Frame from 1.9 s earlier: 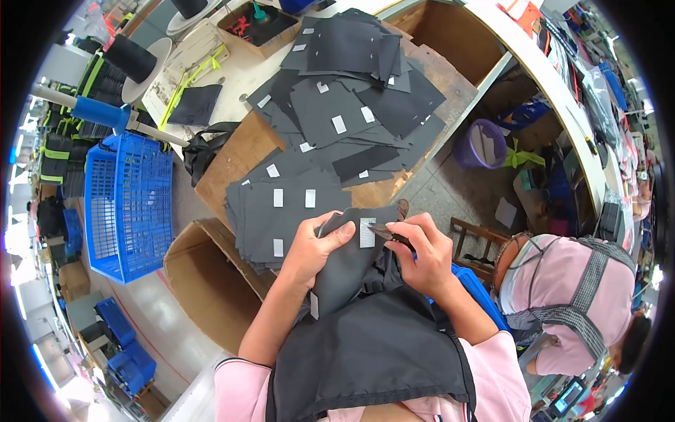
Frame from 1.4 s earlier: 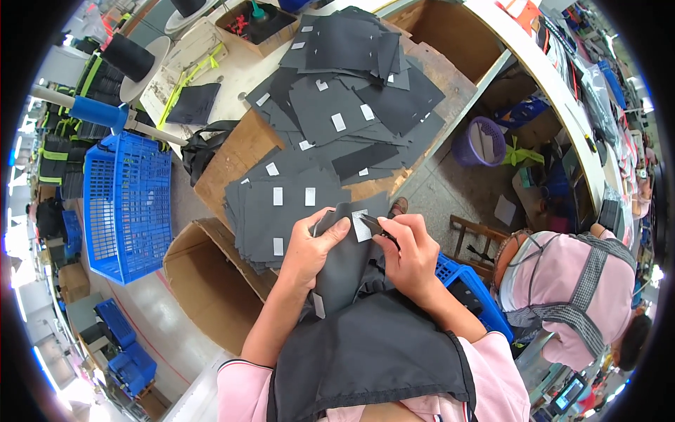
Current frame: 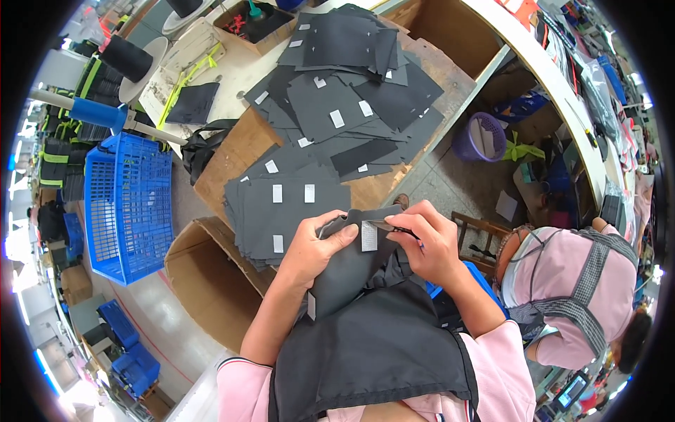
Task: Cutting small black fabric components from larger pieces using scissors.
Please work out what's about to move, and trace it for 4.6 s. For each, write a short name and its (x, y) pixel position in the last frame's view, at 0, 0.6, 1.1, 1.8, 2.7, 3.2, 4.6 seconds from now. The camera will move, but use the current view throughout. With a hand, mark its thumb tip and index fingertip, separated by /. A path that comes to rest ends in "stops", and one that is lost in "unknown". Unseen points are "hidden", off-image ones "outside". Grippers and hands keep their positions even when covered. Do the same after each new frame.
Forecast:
thread snips with orange cord: (388, 228) (389, 218) (391, 206) (381, 237) (380, 235) (383, 236) (387, 234)
dark gray fabric panel with light patches: (347, 262) (326, 202) (369, 248) (345, 253) (350, 244) (357, 245) (360, 259)
left hand: (358, 227)/(356, 221) (293, 189)/(291, 178) (367, 242)/(351, 170) (356, 221)/(352, 197) (343, 213)/(333, 189) (342, 215)/(329, 192) (359, 227)/(361, 230)
right hand: (393, 236)/(393, 220) (370, 234)/(356, 226) (364, 223)/(367, 210) (382, 245)/(386, 227) (376, 243)/(381, 220) (378, 241)/(382, 222) (392, 242)/(394, 225)

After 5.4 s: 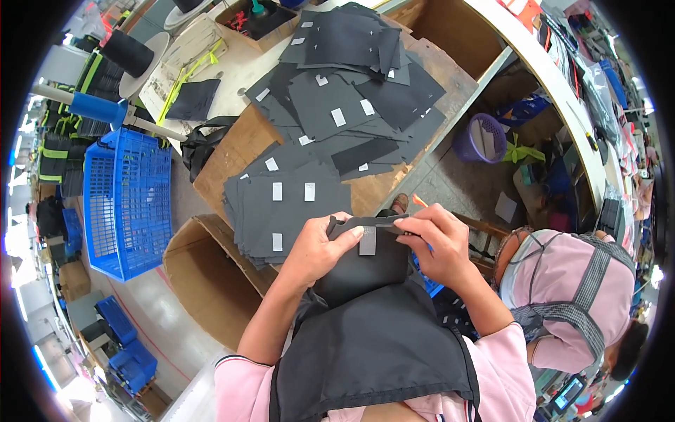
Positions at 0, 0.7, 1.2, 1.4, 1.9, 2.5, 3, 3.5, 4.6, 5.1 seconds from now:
thread snips with orange cord: (397, 230) (391, 156) (368, 113) (386, 120) (405, 195) (384, 213) (384, 216) (388, 218) (386, 230) (399, 217)
dark gray fabric panel with light patches: (361, 262) (284, 215) (284, 201) (275, 206) stops
dark gray fabric panel with light patches: (329, 103) (329, 103) (321, 93) (328, 115) (374, 239) (344, 240) (340, 238) (343, 240) (365, 245) (362, 247)
left hand: (361, 230)/(360, 233) (256, 199)/(244, 188) (254, 199)/(226, 184) (262, 176)/(228, 153) (361, 208)/(361, 202) (352, 217)/(353, 206) (356, 222)/(359, 213) (355, 221)/(358, 214) (355, 216)/(357, 221) (351, 214)/(354, 217)
right hand: (400, 240)/(400, 224) (377, 165)/(378, 161) (351, 110)/(355, 117) (370, 120)/(371, 119) (402, 199)/(406, 189) (388, 224)/(390, 204) (394, 226)/(390, 205) (389, 227)/(390, 214) (390, 235)/(394, 218) (393, 222)/(398, 208)

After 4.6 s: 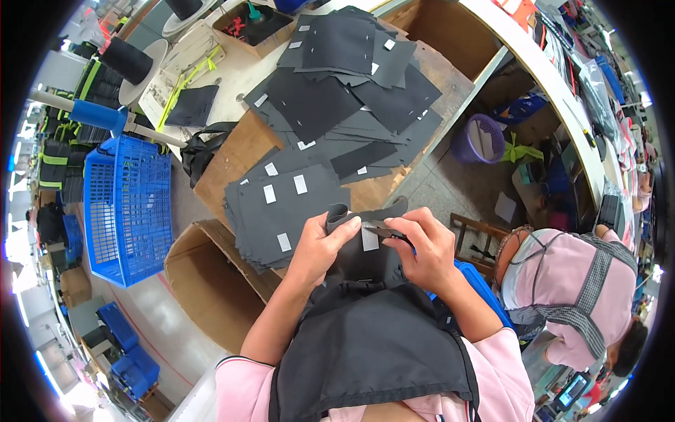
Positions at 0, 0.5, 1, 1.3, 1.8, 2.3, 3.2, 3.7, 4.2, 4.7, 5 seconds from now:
thread snips with orange cord: (386, 233) (399, 221) (408, 209) (395, 214) (387, 233) (393, 233) (408, 224) (404, 241) (377, 240) (378, 144) (355, 107)
dark gray fabric panel with light patches: (365, 249) (361, 251) (343, 182) (367, 231) (345, 252) (352, 256) (359, 262) (354, 262) (355, 258) (286, 211) (276, 205)
left hand: (355, 220)/(357, 225) (351, 218)/(353, 221) (286, 200)/(295, 188) (365, 223)/(347, 159) (355, 226)/(357, 211) (363, 231)/(363, 215) (349, 231)/(352, 208) (353, 223)/(352, 223) (354, 223)/(353, 217) (260, 212)/(225, 196) (269, 218)/(228, 192)
right hand: (390, 238)/(393, 221) (393, 225)/(398, 212) (385, 215)/(382, 207) (379, 227)/(373, 220) (387, 237)/(389, 215) (390, 237)/(392, 223) (393, 238)/(397, 236) (388, 243)/(399, 224) (382, 245)/(383, 235) (366, 143)/(364, 147) (340, 106)/(344, 113)

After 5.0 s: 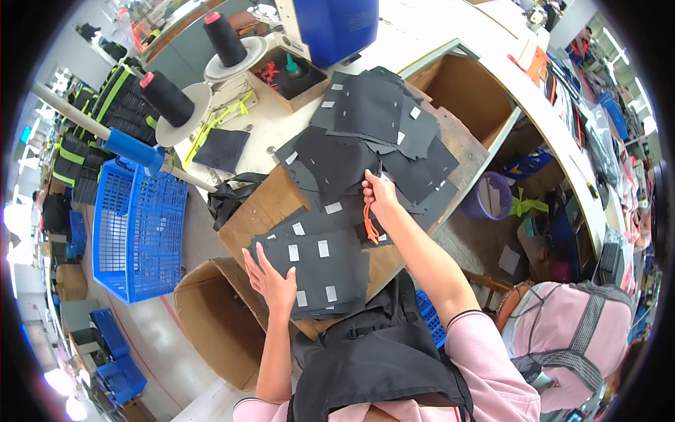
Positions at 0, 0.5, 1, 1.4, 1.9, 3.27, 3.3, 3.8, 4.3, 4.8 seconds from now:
thread snips with orange cord: (379, 173) (404, 195) (398, 260) (434, 272) (411, 285) (395, 296) (395, 294) (417, 267) (413, 287) (393, 296)
dark gray fabric panel with light patches: (310, 271) (311, 288) stops
dark gray fabric panel with light patches: (337, 164) (359, 194) (375, 307) (363, 328) (370, 314) (376, 322) (375, 322) (375, 311) (378, 321) (376, 328)
left hand: (291, 271)/(255, 244) (339, 218)/(351, 180) (370, 275)/(373, 269) (369, 303)/(366, 290) (352, 306)/(346, 257) (361, 301)/(359, 268) (360, 301)/(358, 268) (343, 294)/(344, 265) (367, 297)/(367, 289) (368, 301)/(371, 292)
right hand: (365, 170)/(368, 178) (392, 191)/(397, 203) (391, 272)/(397, 258) (411, 282)/(416, 276) (392, 290)/(405, 291) (400, 303)/(401, 291) (399, 301)/(400, 290) (404, 277)/(404, 275) (395, 292)/(398, 289) (398, 301)/(398, 288)

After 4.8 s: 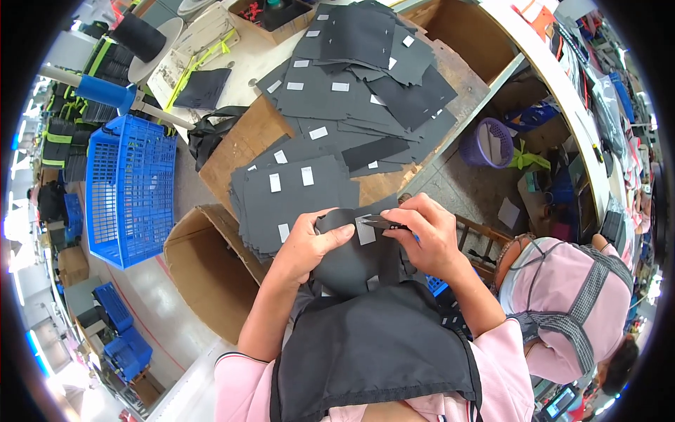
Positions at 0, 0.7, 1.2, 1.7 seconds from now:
thread snips with orange cord: (384, 224) (412, 212) (413, 212) (395, 225)
dark gray fabric panel with light patches: (356, 253) (347, 194) (379, 238) (357, 243)
left hand: (353, 229)/(358, 220) (306, 195)/(305, 178) (380, 231)/(374, 179) (373, 225)/(368, 204)
right hand: (389, 232)/(388, 213) (394, 224)/(395, 224) (397, 227)/(400, 223) (390, 231)/(398, 209)

